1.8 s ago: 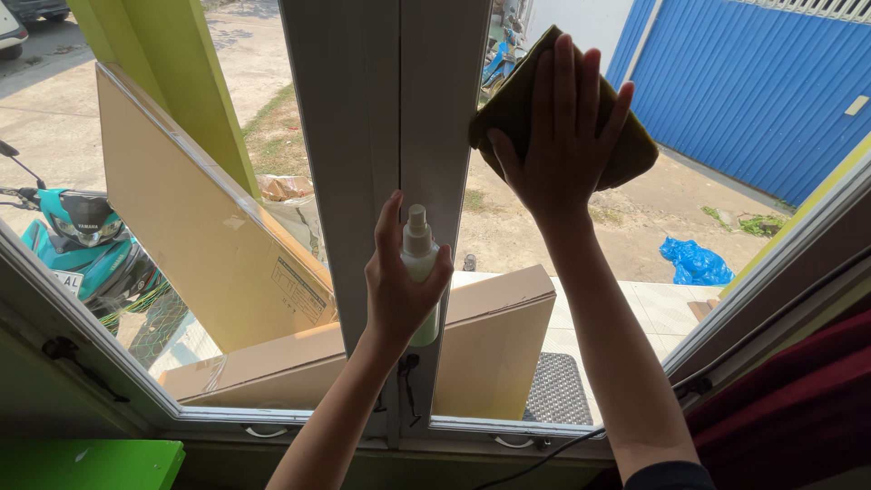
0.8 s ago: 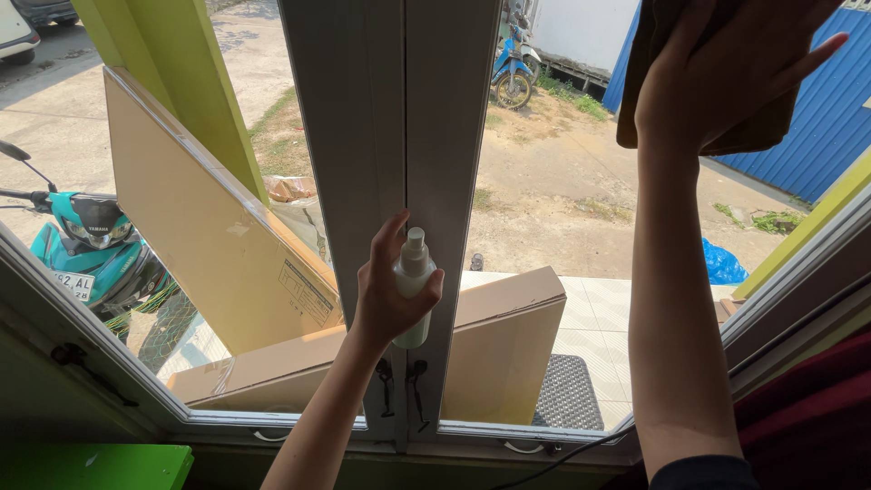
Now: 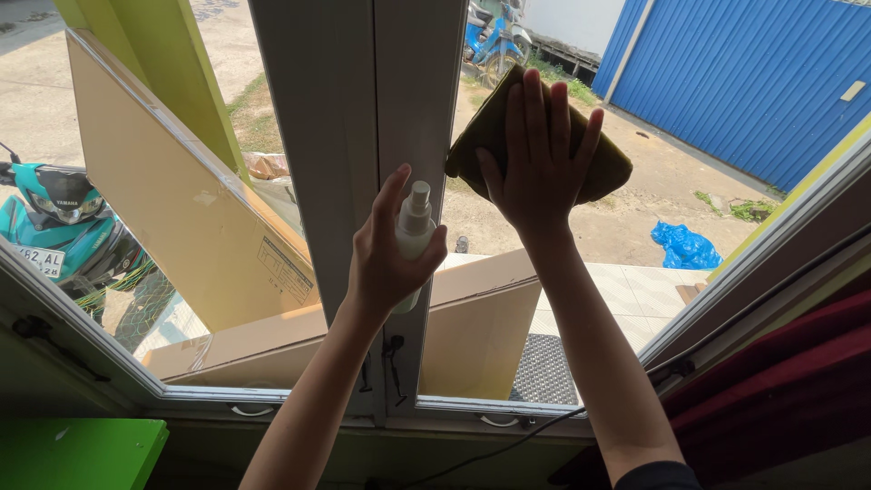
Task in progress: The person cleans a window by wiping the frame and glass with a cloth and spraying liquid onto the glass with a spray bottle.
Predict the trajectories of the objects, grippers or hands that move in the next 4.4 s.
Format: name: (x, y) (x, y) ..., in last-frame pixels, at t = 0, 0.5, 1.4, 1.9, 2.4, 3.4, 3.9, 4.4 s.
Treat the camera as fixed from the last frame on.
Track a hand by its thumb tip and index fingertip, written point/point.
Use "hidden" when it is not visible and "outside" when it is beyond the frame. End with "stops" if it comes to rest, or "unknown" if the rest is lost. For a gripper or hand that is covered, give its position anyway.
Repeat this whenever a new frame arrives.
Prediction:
white spray bottle with green liquid: (412, 246) (425, 187) (430, 181) (424, 177) (432, 172) (427, 173) (431, 171) (429, 165)
folded olive-green cloth: (538, 140) (623, 53) (553, 90) (556, 96) (559, 102) hidden hidden (573, 85)
left hand: (443, 230)/(399, 165) (462, 168)/(413, 89) (460, 158)/(407, 86) (454, 157)/(408, 85) (464, 151)/(413, 82) (454, 151)/(404, 86) (456, 150)/(409, 85) (455, 146)/(404, 78)
right hand: (477, 142)/(514, 88) (570, 15)/outside (488, 93)/(511, 31) unknown

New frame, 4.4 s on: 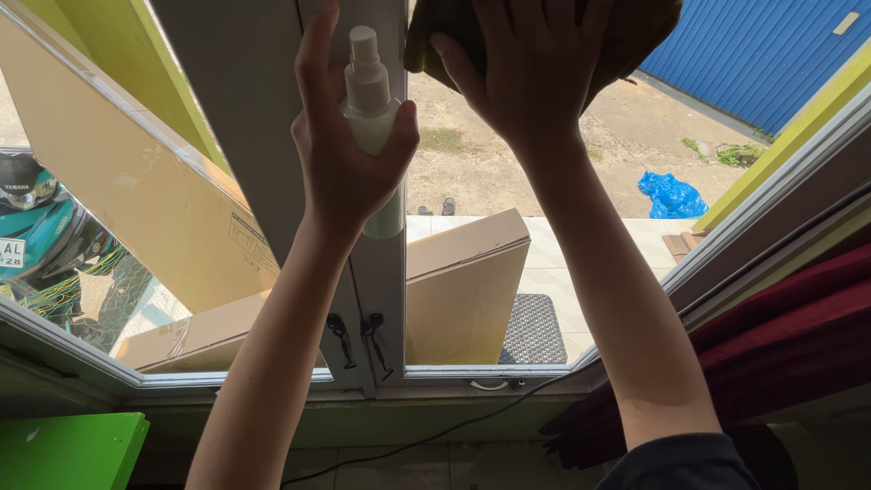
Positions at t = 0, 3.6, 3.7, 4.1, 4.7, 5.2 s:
white spray bottle with green liquid: (373, 133) (365, 143) (364, 140) (363, 150) (368, 150) (439, 157)
folded olive-green cloth: (542, 27) (528, 27) (528, 27) (517, 64) (711, 31) (533, 141)
left hand: (405, 109)/(325, 24) (398, 113)/(311, 43) (397, 112)/(311, 42) (393, 117)/(309, 48) (393, 121)/(339, 57) (467, 122)/(442, 55)

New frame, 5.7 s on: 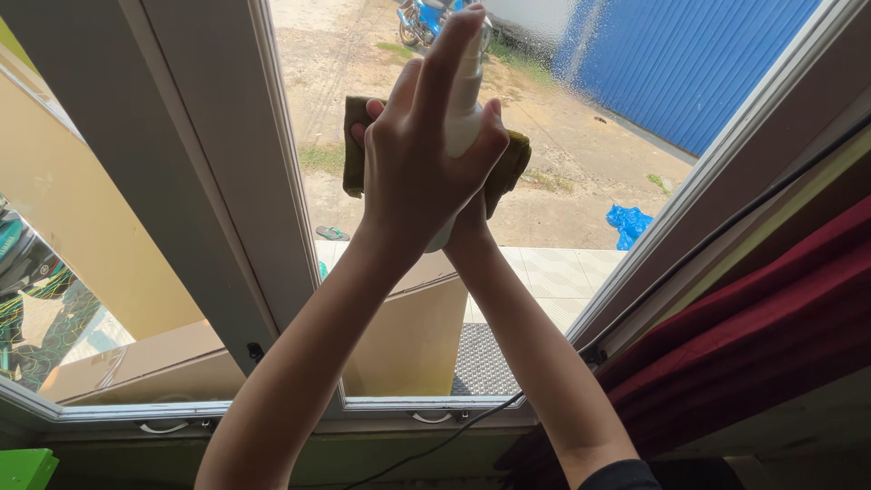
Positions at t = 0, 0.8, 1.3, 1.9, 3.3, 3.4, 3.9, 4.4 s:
white spray bottle with green liquid: (457, 133) (284, 150) (240, 155) (227, 162) (220, 173) stops
folded olive-green cloth: (435, 151) (610, 128) (560, 62) (631, 83) (602, 30) (587, 12) (600, 70) (597, 15)
left hand: (499, 107)/(468, 27) (310, 120)/(208, 46) (259, 132)/(181, 56) (239, 137)/(192, 71) (230, 154)/(189, 82) (229, 153)/(187, 81) (223, 150)/(180, 86) (224, 148)/(180, 87)
right hand: (380, 163)/(385, 114) (547, 125)/(617, 72) (474, 37)/outside (571, 66)/(662, 8) outside outside (530, 71)/outside outside

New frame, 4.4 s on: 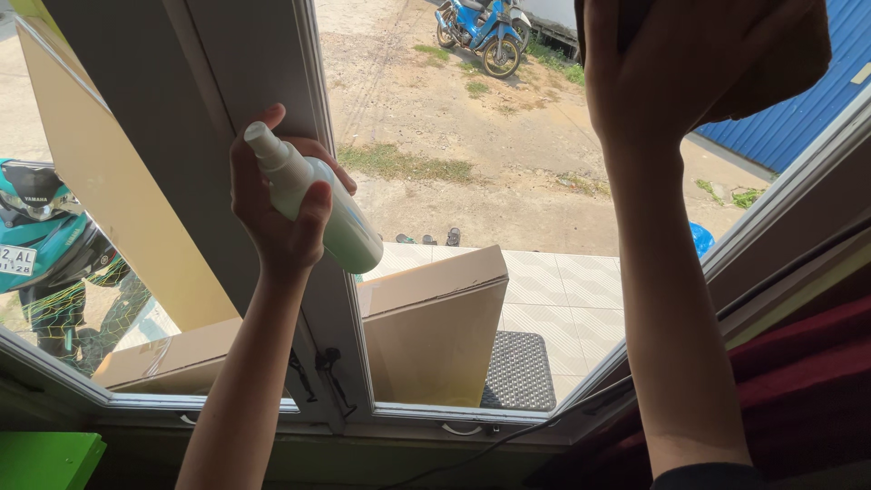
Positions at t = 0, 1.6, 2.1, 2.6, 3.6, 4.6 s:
folded olive-green cloth: (708, 44) (664, 103) (635, 117) (607, 129) (568, 101) (641, 52)
left hand: (324, 181)/(284, 120) (317, 184)/(261, 110) (320, 183)/(265, 106) (314, 186)/(259, 111) (322, 192)/(268, 114) (322, 194)/(270, 122)
right hand: outside (551, 133)/(619, 43) unknown

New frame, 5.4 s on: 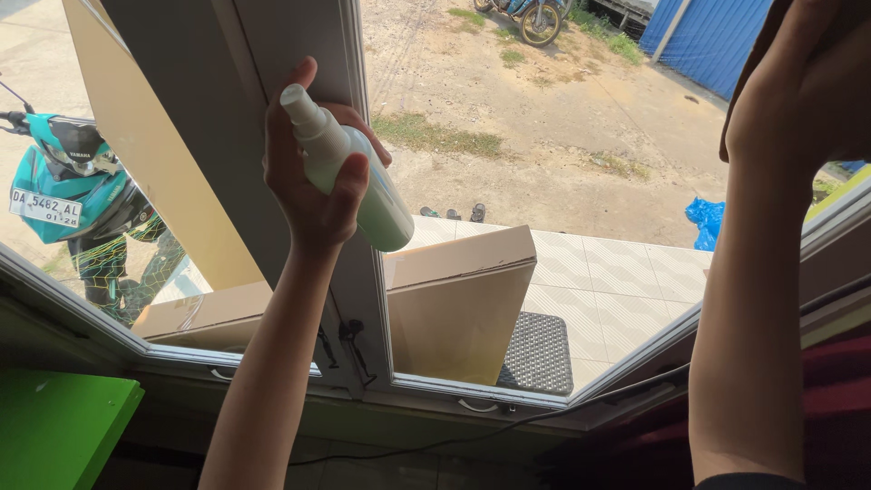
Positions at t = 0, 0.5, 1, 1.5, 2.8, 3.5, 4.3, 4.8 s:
white spray bottle with green liquid: (344, 167) (341, 166) (348, 168) (346, 161) (342, 160) (362, 174) (538, 158) (500, 178)
folded olive-green cloth: (810, 75) (682, 58) (826, 81) hidden (641, 39) (792, 64) (720, 153) outside
left hand: (360, 156)/(310, 76) (357, 152)/(303, 72) (364, 153)/(312, 76) (365, 147)/(313, 70) (359, 144)/(296, 67) (381, 148)/(333, 87) (575, 145)/(566, 77) (537, 162)/(526, 93)
right hand: (804, 12)/(802, 15) (564, 48)/outside (709, 93)/(818, 24) unknown

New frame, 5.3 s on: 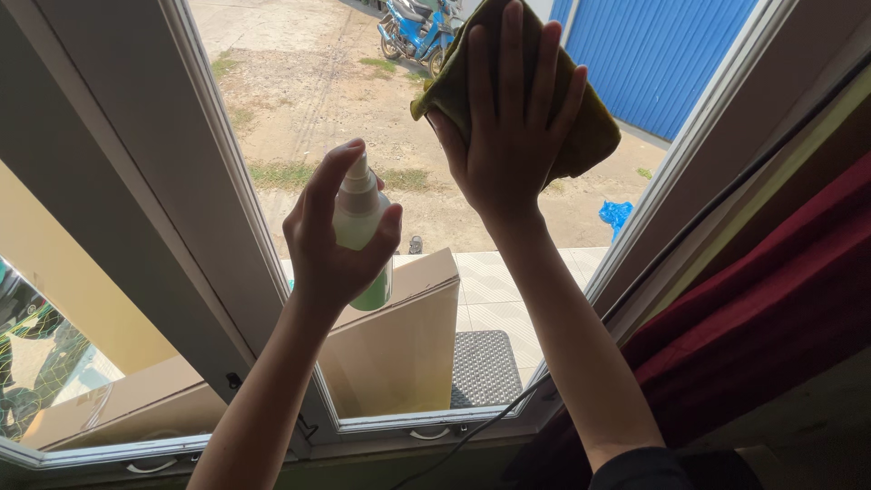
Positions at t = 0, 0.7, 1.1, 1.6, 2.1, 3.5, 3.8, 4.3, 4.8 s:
white spray bottle with green liquid: (361, 229) (483, 145) (428, 169) (321, 200) (242, 240) (334, 203) (388, 165) (319, 197) (412, 238)
folded olive-green cloth: (517, 98) (587, 194) (610, 168) (582, 155) (606, 171) (640, 97) (613, 122) (661, 82) (580, 129)
left hand: (397, 209)/(355, 151) (522, 126)/(512, 54) (464, 147)/(430, 84) (344, 174)/(248, 117) (250, 218)/(141, 161) (375, 178)/(307, 102) (428, 131)/(348, 44) (350, 166)/(183, 128) (443, 203)/(362, 145)
right hand: (431, 103)/(489, 38) (524, 202)/(569, 155) (563, 156)/(632, 114) (518, 155)/(585, 105) (560, 152)/(639, 113) (590, 50)/(683, 14) (553, 102)/(634, 52) (616, 36)/outside (508, 135)/(583, 67)

